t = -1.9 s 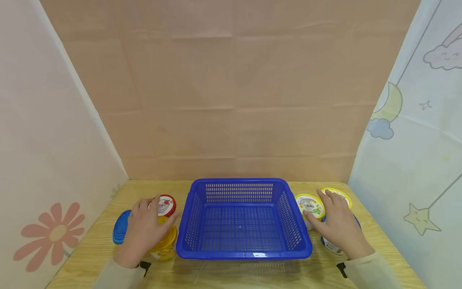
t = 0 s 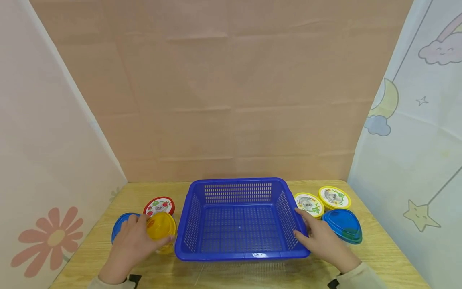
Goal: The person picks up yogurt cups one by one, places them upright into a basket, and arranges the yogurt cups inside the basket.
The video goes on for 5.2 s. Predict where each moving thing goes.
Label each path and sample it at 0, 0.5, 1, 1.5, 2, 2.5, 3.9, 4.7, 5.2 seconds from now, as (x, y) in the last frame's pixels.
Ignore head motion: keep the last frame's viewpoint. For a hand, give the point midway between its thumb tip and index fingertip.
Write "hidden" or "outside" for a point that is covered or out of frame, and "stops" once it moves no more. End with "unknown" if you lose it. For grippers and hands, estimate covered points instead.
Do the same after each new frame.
yogurt cup with yellow triangular lid: (162, 232) (160, 226) (157, 217) (162, 208) (169, 200) (186, 193) (210, 197) (211, 200) (210, 201)
left hand: (160, 232) (158, 226) (157, 217) (162, 205) (169, 194) (187, 186) (211, 191) (214, 194) (212, 195)

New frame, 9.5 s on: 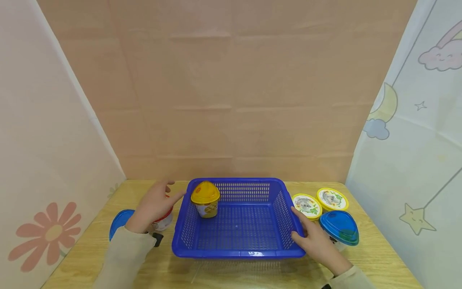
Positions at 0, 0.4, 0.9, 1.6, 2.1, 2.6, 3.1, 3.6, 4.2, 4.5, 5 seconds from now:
white yogurt cup with blue triangular lid: (122, 224) (122, 224) (122, 224) (122, 224) (133, 228) (133, 228) (133, 228) (129, 227) (129, 220) (131, 217) (139, 211)
left hand: (181, 189) (149, 201) (131, 210) (129, 219) (131, 220) (131, 219) (130, 220) (126, 219) (125, 213) (127, 209) (134, 202)

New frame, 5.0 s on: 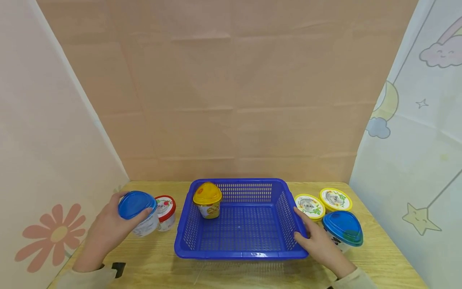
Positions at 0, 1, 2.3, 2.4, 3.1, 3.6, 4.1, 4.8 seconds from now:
white yogurt cup with blue triangular lid: (140, 213) (167, 201) (199, 206) (200, 207) (202, 215) (203, 220) stops
left hand: (137, 203) (165, 190) (201, 197) (202, 197) (206, 206) (206, 211) (208, 209) (207, 216)

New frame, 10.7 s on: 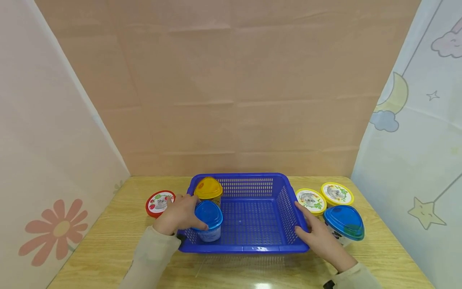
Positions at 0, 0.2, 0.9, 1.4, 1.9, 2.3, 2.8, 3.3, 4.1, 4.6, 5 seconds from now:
left hand: (205, 219) (206, 215) (169, 195) (156, 201) (158, 203) (159, 204) stops

